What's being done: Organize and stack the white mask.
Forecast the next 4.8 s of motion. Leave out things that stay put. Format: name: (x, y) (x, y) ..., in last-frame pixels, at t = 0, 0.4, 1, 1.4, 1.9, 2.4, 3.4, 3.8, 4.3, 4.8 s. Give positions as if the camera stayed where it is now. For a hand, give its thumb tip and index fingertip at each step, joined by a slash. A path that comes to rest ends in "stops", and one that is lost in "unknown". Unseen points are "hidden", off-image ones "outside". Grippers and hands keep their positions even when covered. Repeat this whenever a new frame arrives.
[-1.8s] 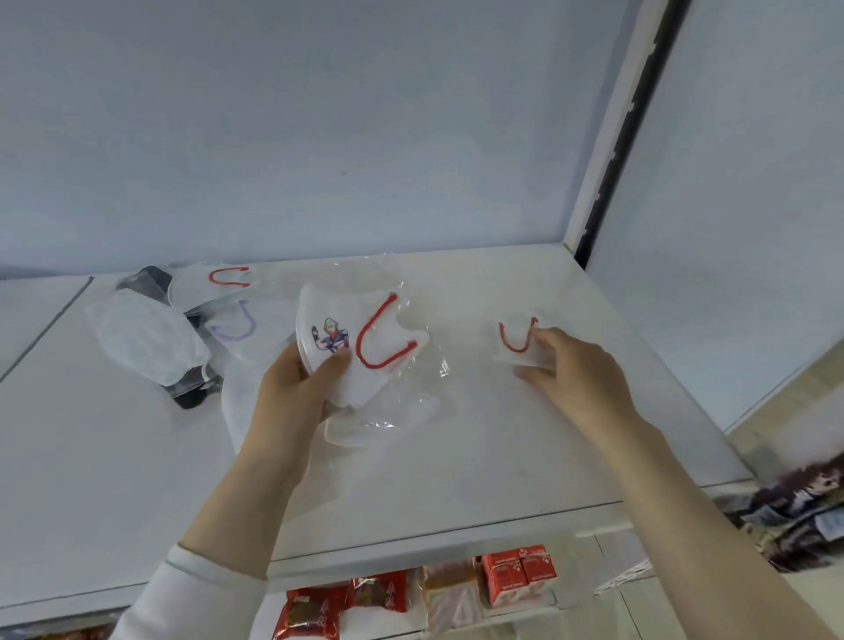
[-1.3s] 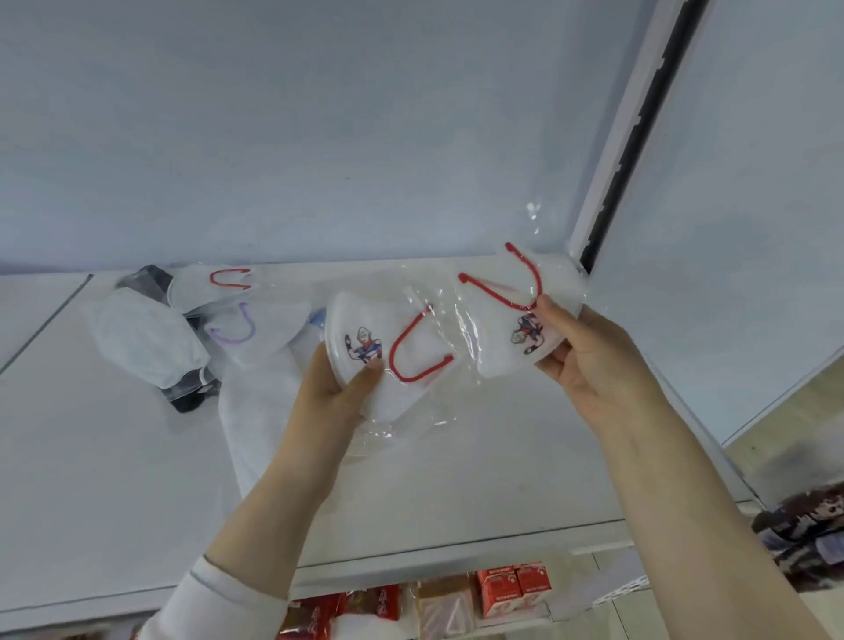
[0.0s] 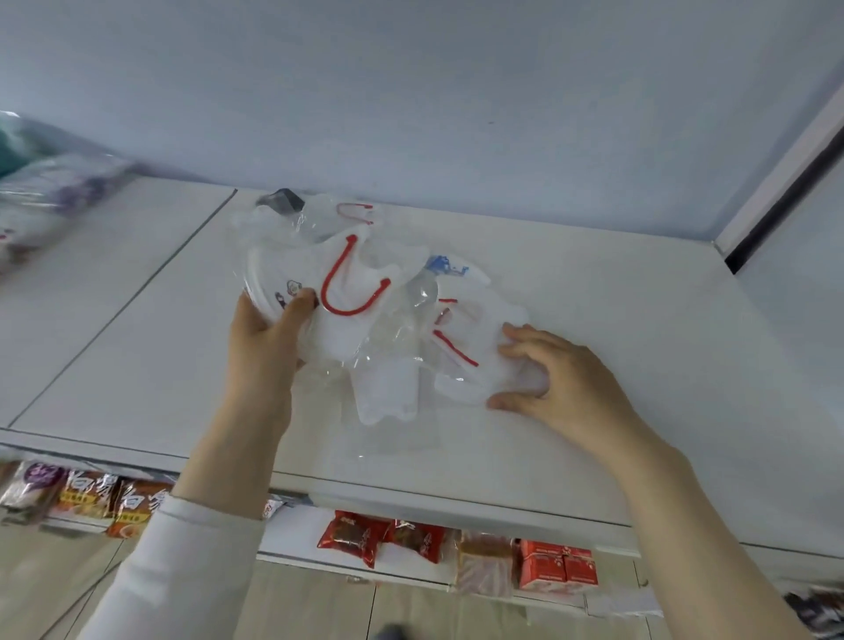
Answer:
stack of white masks with red loops: (330, 297) (323, 284) (454, 297) (261, 278) (408, 307) (323, 259) (169, 195) (449, 281) (700, 351) (616, 417)
white cartoon mask with red loops: (477, 350) (599, 271) hidden hidden hidden hidden hidden hidden hidden hidden
white cartoon mask with red loops: (455, 303) (455, 303) (460, 306) (462, 307) (510, 276) hidden hidden hidden hidden hidden
white cartoon mask with red loops: (340, 215) (340, 215) (340, 215) (340, 215) (340, 215) (356, 212) (396, 205) hidden hidden hidden
left hand: (310, 289)/(296, 270) (309, 285)/(295, 262) (456, 304)/(434, 276) (259, 284)/(229, 270) (417, 306)/(399, 275) (332, 273)/(317, 252) (217, 207)/(215, 198) (476, 298)/(463, 236) (635, 368)/(613, 313) (561, 426)/(536, 373)
right hand: (485, 407)/(492, 349) (659, 289)/(652, 292) (469, 343)/(496, 363) (470, 342)/(490, 309) (559, 291)/(554, 297) (480, 254)/(494, 229) (421, 145)/(418, 147) (454, 244)/(488, 211) (678, 347)/(711, 321) (606, 392)/(608, 366)

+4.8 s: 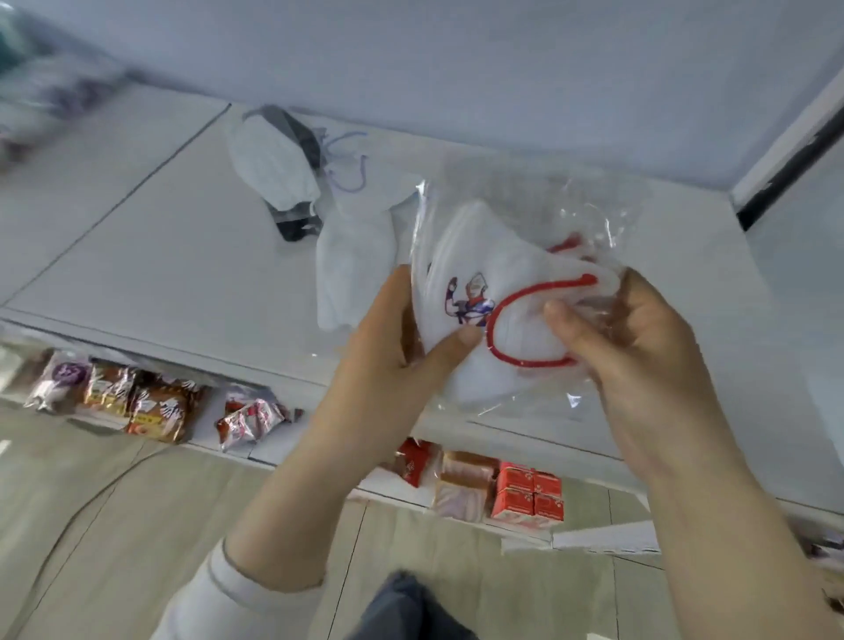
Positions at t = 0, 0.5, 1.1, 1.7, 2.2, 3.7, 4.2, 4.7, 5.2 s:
stack of white masks with red loops: (512, 301) outside outside outside outside outside stops
white cartoon mask with purple loops: (468, 287) (468, 287) (468, 287) (468, 287) (468, 287) (468, 287) (488, 283) (519, 211) (382, 210)
left hand: (484, 326)/(470, 276) outside outside outside outside (263, 276)/(290, 238) (404, 256)/(426, 224) (456, 203)/(446, 142) (364, 181)/(385, 186)
right hand: (537, 300)/(551, 281) outside/(16, 600) outside outside outside (337, 286)/(390, 264) (495, 292)/(561, 273) (557, 208)/(565, 226) (395, 260)/(407, 260)

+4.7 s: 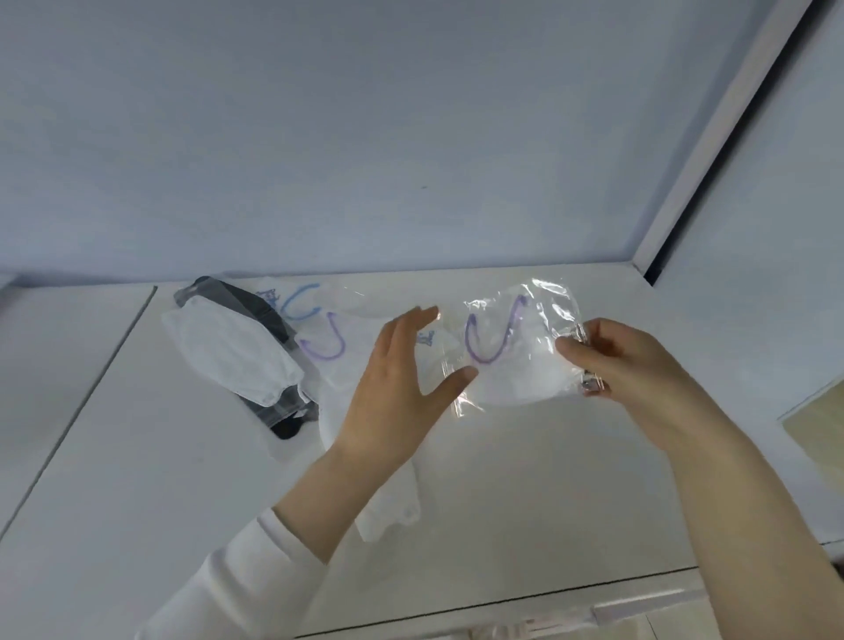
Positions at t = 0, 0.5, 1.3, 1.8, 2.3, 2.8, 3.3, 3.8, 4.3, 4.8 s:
white cartoon mask with purple loops: (517, 346) (404, 388) (198, 408) (253, 382) (246, 404) (290, 464) (222, 423) (96, 436) (288, 382) (306, 365)
white cartoon mask with purple loops: (336, 340) (336, 340) (366, 329) (348, 359) (315, 381) hidden hidden hidden hidden hidden
white cartoon mask with purple loops: hidden hidden hidden hidden hidden hidden (345, 353) (372, 302) (398, 337) (419, 328)
long white folded mask in wrapper: (385, 495) (385, 495) (385, 495) (385, 495) (385, 495) (385, 495) (483, 450) stops
left hand: (472, 364)/(437, 305) (379, 370)/(398, 367) (178, 424)/(182, 413) (230, 381)/(251, 373) (278, 391)/(278, 390) (264, 438)/(260, 426) (183, 417)/(186, 403) (54, 440)/(44, 432) (256, 383)/(256, 363) (276, 378)/(284, 346)
right hand: (553, 339)/(565, 352) (439, 445)/(441, 433) (380, 348)/(403, 314) (401, 340)/(388, 334) (395, 374)/(372, 345) (347, 414)/(333, 386) (386, 403)/(379, 350) (404, 295)/(405, 296) (423, 332)/(427, 331) (450, 327)/(456, 326)

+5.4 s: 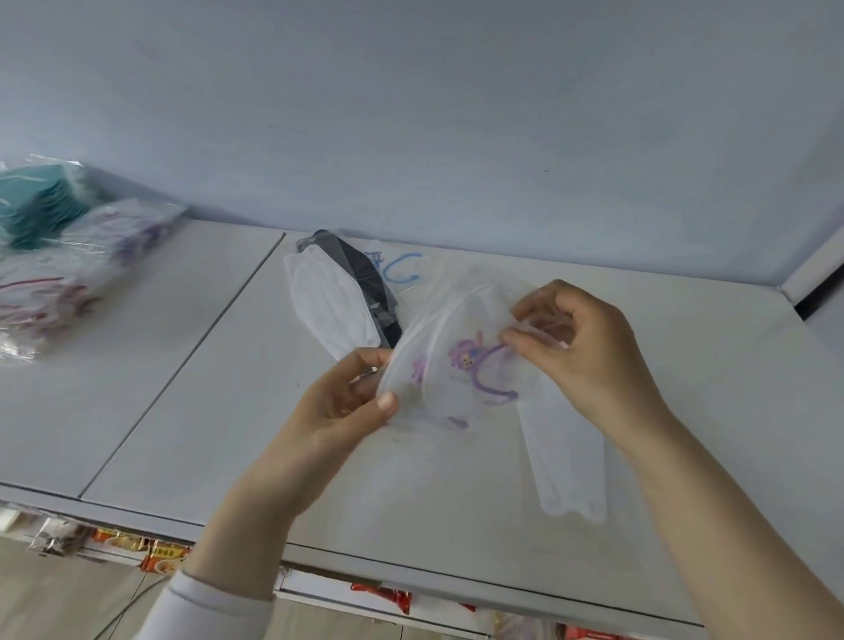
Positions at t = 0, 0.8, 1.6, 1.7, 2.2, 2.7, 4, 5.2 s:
white cartoon mask with purple loops: (448, 363) (452, 373) outside outside outside outside (22, 192) (129, 226)
left hand: (411, 401)/(410, 370) (432, 404)/(421, 384) outside outside outside outside outside (311, 348)/(339, 320)
right hand: (494, 331)/(514, 319) (464, 396)/(485, 384) outside outside outside outside outside/(18, 203) (363, 403)/(398, 390)

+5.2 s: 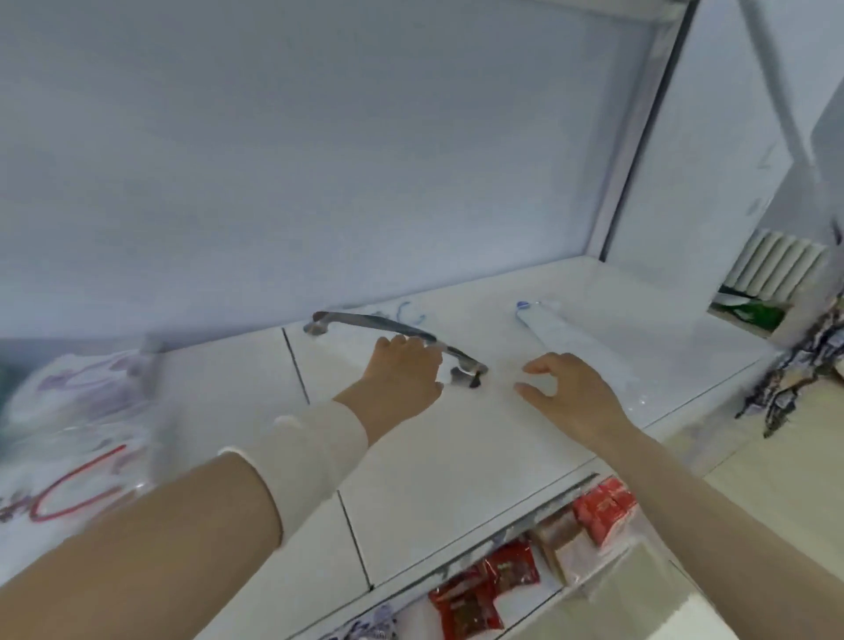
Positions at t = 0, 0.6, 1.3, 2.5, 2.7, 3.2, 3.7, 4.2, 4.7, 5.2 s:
white princess mask with blue loops: (530, 311) (530, 311) (537, 268) (452, 260) (466, 254) (546, 229) (540, 263) (617, 264) (677, 311) (681, 321)
white princess mask with blue loops: (402, 313) (402, 313) (402, 313) (340, 363) (367, 335) (380, 283) (485, 329) (540, 276) hidden hidden
left hand: (444, 373)/(437, 351) (524, 323)/(505, 304) (534, 340)/(527, 326) (343, 347)/(350, 350) (379, 319)/(384, 318) (416, 286)/(417, 280) (468, 255)/(441, 249) (579, 286)/(577, 282) (661, 316)/(646, 333) (668, 357)/(672, 359)
right hand: (513, 382)/(519, 367) (573, 317)/(577, 297) (557, 261)/(555, 260) (467, 263)/(476, 248) (480, 255)/(480, 245) (539, 247)/(539, 246) (544, 268)/(552, 263) (624, 273)/(616, 273) (688, 318)/(698, 299) (692, 329)/(695, 324)

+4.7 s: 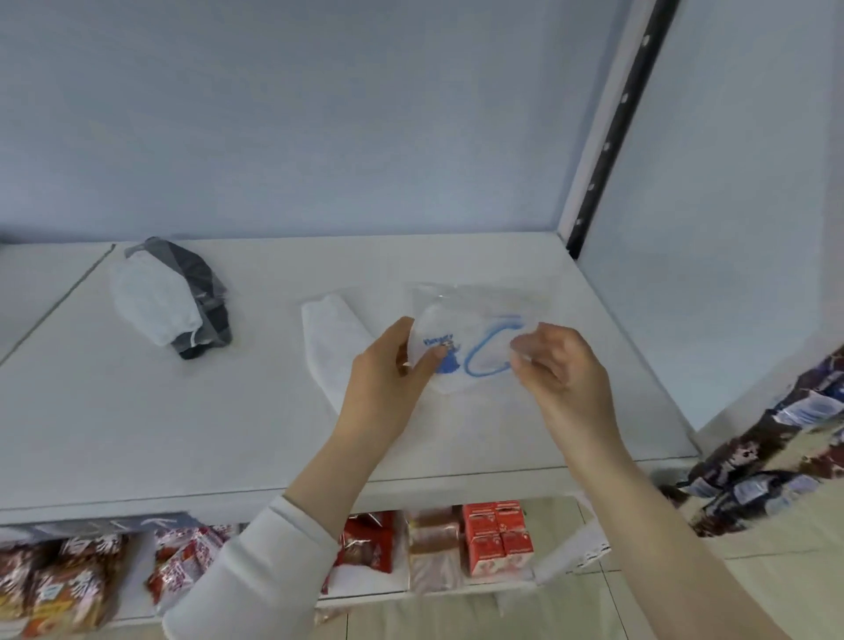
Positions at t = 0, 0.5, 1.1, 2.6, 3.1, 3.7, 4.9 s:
white princess mask with blue loops: (471, 343) (360, 360) outside outside outside outside hidden
long white folded mask in wrapper: (156, 298) (156, 298) (156, 298) (156, 298) (156, 298) (156, 298) (117, 262)
left hand: (445, 343)/(421, 360) (306, 407)/(319, 411) outside outside outside outside (89, 262)/(94, 267)
right hand: (509, 358)/(522, 334) (408, 378)/(408, 372) outside outside outside outside (148, 296)/(149, 295)

